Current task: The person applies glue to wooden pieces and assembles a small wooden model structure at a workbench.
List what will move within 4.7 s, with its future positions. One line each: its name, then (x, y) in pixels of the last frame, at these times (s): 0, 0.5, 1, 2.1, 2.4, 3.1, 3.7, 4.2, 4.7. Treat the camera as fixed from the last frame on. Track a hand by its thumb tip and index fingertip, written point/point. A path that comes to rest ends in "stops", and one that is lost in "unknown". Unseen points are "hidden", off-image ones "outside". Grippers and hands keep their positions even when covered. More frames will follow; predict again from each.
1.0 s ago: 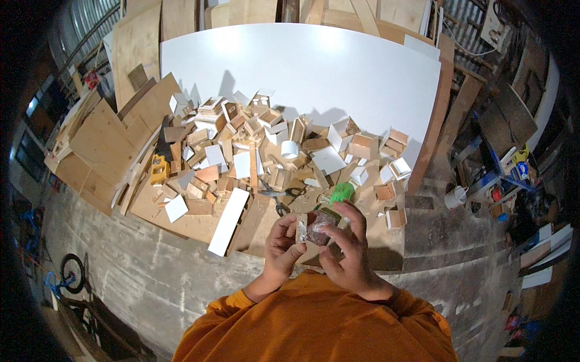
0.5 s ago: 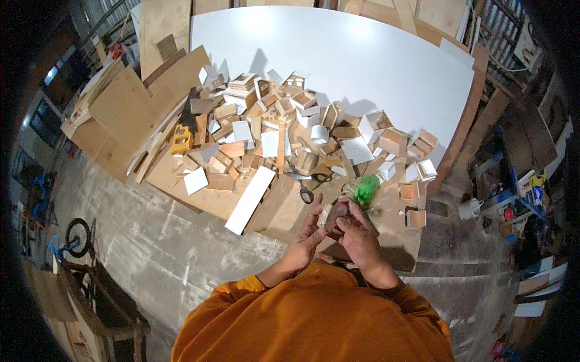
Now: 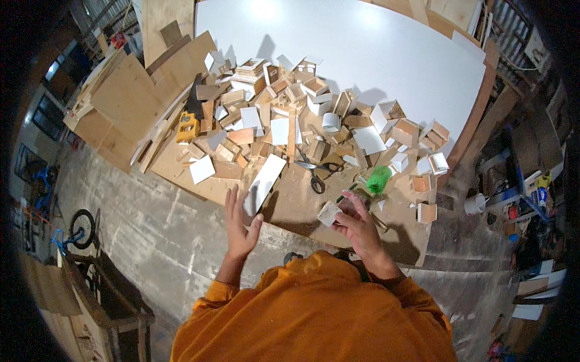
long white-sided wooden shelf model: (264, 185) (263, 188) (263, 189) (262, 193) (256, 194) (255, 192) (257, 192) (254, 193) (259, 196)
small square plywood divider piece: (329, 214) (309, 211) (297, 210) (260, 208) (259, 209) (254, 213) (255, 213) (253, 209) (259, 208)
left hand: (268, 220)/(251, 193) (247, 212)/(240, 197) (246, 211)/(244, 207) (251, 218)/(277, 228) (253, 226)/(258, 223) (275, 226)/(251, 204) (276, 227)/(252, 203) (272, 226)/(252, 204) (267, 226)/(249, 205)
right hand: (339, 214)/(344, 193) (314, 217)/(324, 189) (300, 216)/(312, 190) (267, 212)/(258, 182) (267, 213)/(255, 184) (260, 210)/(252, 185) (263, 207)/(251, 187) (268, 205)/(244, 189) (270, 210)/(238, 202)

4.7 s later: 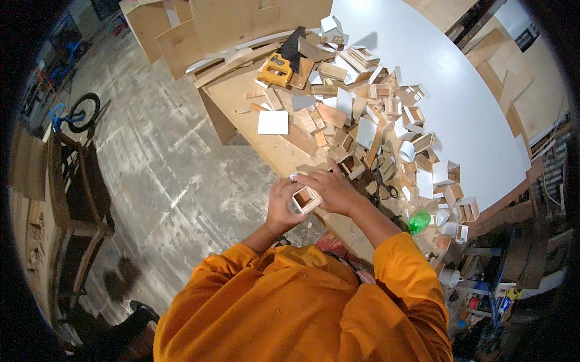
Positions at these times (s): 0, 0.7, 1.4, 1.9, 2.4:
long white-sided wooden shelf model: (327, 184) (325, 185) (334, 179) (344, 190) (372, 235)
small square plywood divider piece: (313, 193) (313, 191) (324, 182) (337, 189) (355, 233)
left hand: (307, 212)/(301, 184) (313, 217)/(300, 180) (316, 208)/(304, 181) (319, 212)/(313, 188) (328, 247)/(338, 218)
right hand: (321, 199)/(296, 177) (338, 202)/(331, 158) (360, 220)/(381, 188) (356, 225)/(383, 196) (388, 264)/(439, 201)

